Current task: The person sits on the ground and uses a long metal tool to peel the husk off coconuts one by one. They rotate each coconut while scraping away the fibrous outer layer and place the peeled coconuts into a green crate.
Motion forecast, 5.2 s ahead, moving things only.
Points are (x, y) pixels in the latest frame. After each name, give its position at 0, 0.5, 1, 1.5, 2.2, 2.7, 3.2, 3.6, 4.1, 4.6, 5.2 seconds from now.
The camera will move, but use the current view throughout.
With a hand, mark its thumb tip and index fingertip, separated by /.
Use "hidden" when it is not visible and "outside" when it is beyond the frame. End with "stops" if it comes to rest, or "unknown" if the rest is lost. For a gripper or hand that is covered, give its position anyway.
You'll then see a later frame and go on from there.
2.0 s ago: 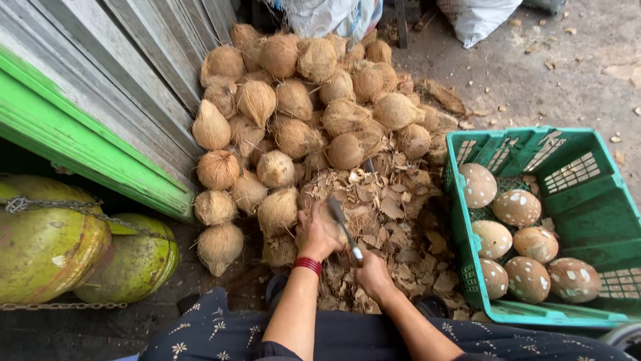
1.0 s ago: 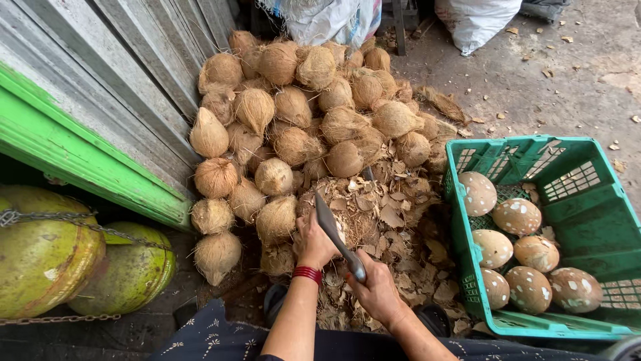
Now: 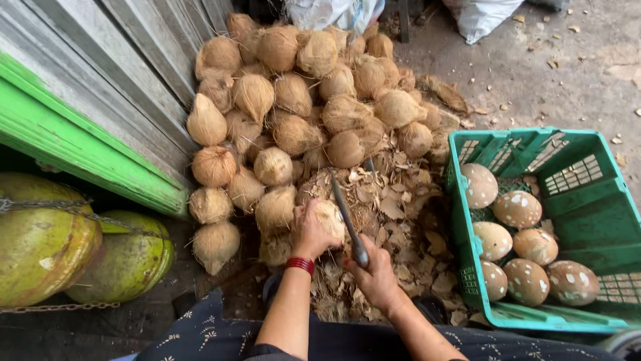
coconut with cracked shell: (322, 224) (314, 227) (314, 236) (316, 226) (310, 228) (311, 229) (313, 221) (313, 223) (310, 225) (318, 222) (316, 238)
machete with wooden handle: (354, 239) (360, 242) (347, 252) (347, 245) (341, 245) (354, 250) (352, 233) (357, 230) (352, 245) (347, 242) (357, 256)
left hand: (339, 246)/(320, 204) (329, 249)/(308, 207) (331, 250)/(317, 200) (327, 249)/(314, 206) (323, 250)/(309, 206) (323, 255)/(308, 209) (329, 242)/(308, 202) (330, 242)/(308, 204) (327, 246)/(302, 207) (333, 239)/(310, 201) (338, 254)/(303, 214)
right hand: (350, 264)/(356, 262) (355, 267)/(358, 267) (345, 269)/(342, 263) (352, 269)/(346, 268) (341, 274)/(342, 269) (353, 274)/(355, 267) (350, 253)/(354, 254) (356, 256)/(357, 256) (349, 268)/(348, 266) (353, 261)/(349, 258) (357, 283)/(357, 280)

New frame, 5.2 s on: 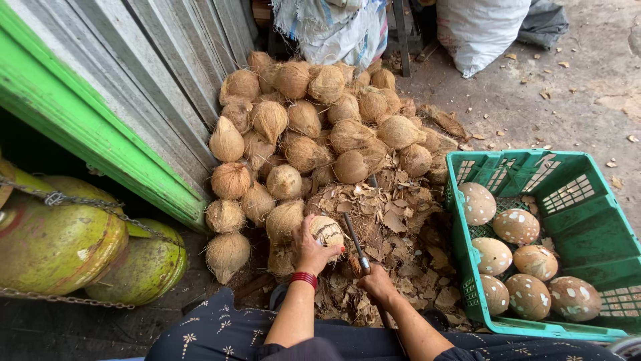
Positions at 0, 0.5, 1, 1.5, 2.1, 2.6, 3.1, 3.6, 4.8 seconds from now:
machete with wooden handle: (362, 258) (360, 257) (360, 258) (363, 257) (359, 235) (358, 253) (362, 248) (349, 250) (357, 254)
right hand: (362, 284)/(361, 281) (361, 284)/(360, 276) (361, 285)/(360, 280) (366, 284)/(363, 280) (359, 258)/(355, 258) (361, 279)/(361, 276) (357, 272)/(356, 268) (346, 270)/(344, 264) (359, 278)/(354, 262)

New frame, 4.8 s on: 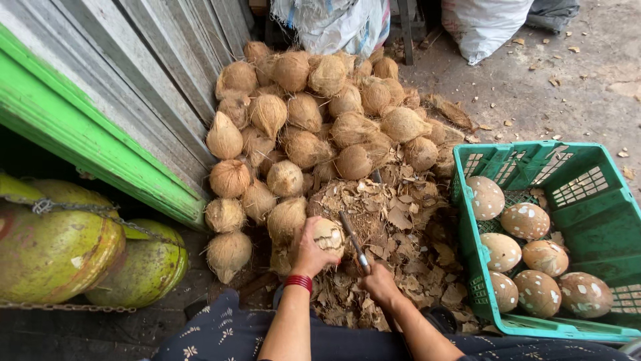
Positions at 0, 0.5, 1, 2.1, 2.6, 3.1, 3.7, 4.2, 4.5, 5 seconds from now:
machete with wooden handle: (361, 256) (355, 244) (349, 239) (350, 238) (353, 235) (358, 246) (341, 247) (368, 247) (344, 247) (364, 256)
left hand: (337, 257)/(320, 215) (342, 253)/(321, 214) (341, 257)/(310, 209) (336, 258)/(318, 213) (335, 255)/(313, 213) (341, 256)/(301, 220) (344, 248)/(321, 218) (341, 266)/(323, 218) (337, 264)/(314, 214) (343, 256)/(313, 211)
right hand: (363, 281)/(358, 265) (355, 262)/(357, 262) (354, 268)/(357, 265) (350, 264)/(355, 263) (353, 265)/(356, 264) (356, 271)/(365, 271) (354, 280)/(354, 272) (368, 278)/(373, 274) (356, 268)/(355, 270) (360, 286)/(365, 280)

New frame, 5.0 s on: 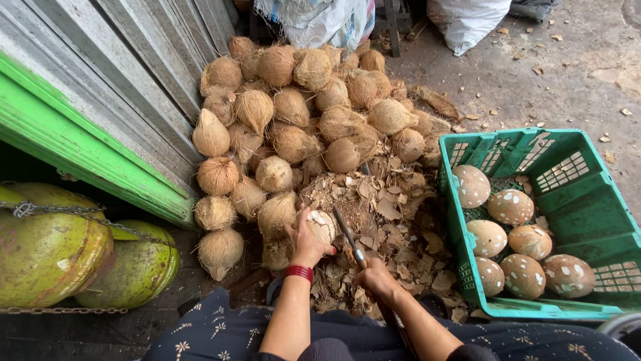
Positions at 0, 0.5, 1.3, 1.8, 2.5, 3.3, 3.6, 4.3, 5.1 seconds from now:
coconut with cracked shell: (317, 230) (330, 236) (325, 242) (320, 234) (323, 236) (317, 232) (320, 229) (320, 241) (325, 244)
machete with wooden handle: (357, 252) (363, 253) (354, 244) (365, 253) (354, 249) (348, 247) (350, 247) (356, 257) (365, 264)
left hand: (336, 252)/(305, 209) (333, 254)/(332, 219) (327, 259)/(332, 228) (325, 257)/(329, 222) (338, 250)/(313, 217) (338, 250)/(308, 219) (339, 242)/(305, 216) (338, 254)/(321, 213) (338, 259)/(321, 220)
right hand: (353, 281)/(357, 275) (360, 279)/(359, 277) (359, 278)/(358, 272) (368, 283)/(371, 280) (364, 272)/(358, 257) (352, 277)/(356, 272) (351, 269)/(352, 266) (355, 282)/(347, 276) (373, 283)/(370, 283)

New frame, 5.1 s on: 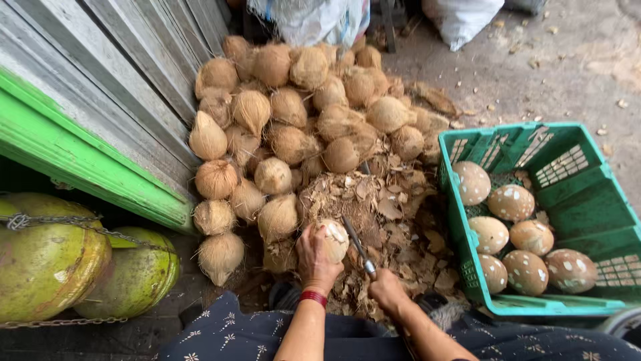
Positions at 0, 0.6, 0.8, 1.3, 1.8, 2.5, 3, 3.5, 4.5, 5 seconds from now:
coconut with cracked shell: (327, 242) (324, 234) (322, 233) (325, 236) (324, 226) (324, 231) (330, 238) (321, 228) (322, 222) (334, 226)
machete with wooden handle: (367, 262) (353, 242) (352, 246) (360, 243) (361, 229) (356, 244) (367, 238) (367, 233) (368, 237) (366, 243)
left hand: (339, 257)/(322, 218) (336, 257)/(316, 219) (335, 253)/(315, 218) (337, 255)/(318, 218) (336, 249)/(318, 213) (344, 254)/(316, 218) (340, 262)/(319, 227) (334, 243)/(311, 211) (338, 239)/(318, 204) (348, 234)/(338, 196)
right hand: (375, 281)/(371, 281) (354, 273)/(354, 270) (356, 270)/(351, 254) (352, 264)/(361, 266) (356, 259)/(365, 260) (349, 274)/(357, 270) (357, 270)/(353, 254) (361, 259)/(365, 259) (360, 262)/(363, 261) (362, 269)/(365, 266)

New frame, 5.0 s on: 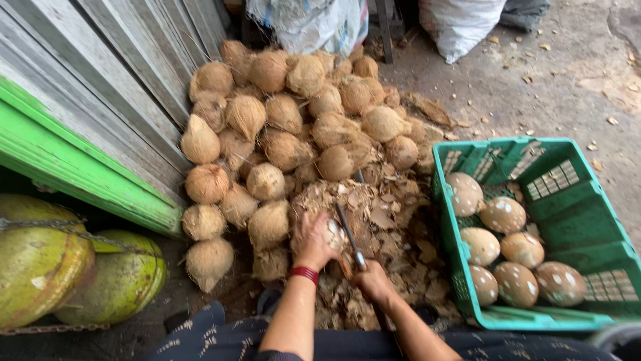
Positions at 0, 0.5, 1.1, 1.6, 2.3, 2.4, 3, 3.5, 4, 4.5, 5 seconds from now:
coconut with cracked shell: (325, 236) (306, 234) (320, 236) (316, 240) (318, 238) (317, 238) (318, 231) (318, 233) (316, 247) stops
machete with wooden handle: (358, 253) (359, 247) (348, 251) (356, 259) (350, 252) (345, 245) (355, 237) (352, 239) (353, 258) (351, 256) (358, 260)
left hand: (340, 244)/(329, 206) (320, 256)/(295, 225) (334, 255)/(319, 217) (328, 254)/(313, 219) (334, 265)/(309, 214) (335, 261)/(306, 215) (335, 257)/(304, 216) (333, 261)/(308, 217) (325, 270)/(311, 217) stops

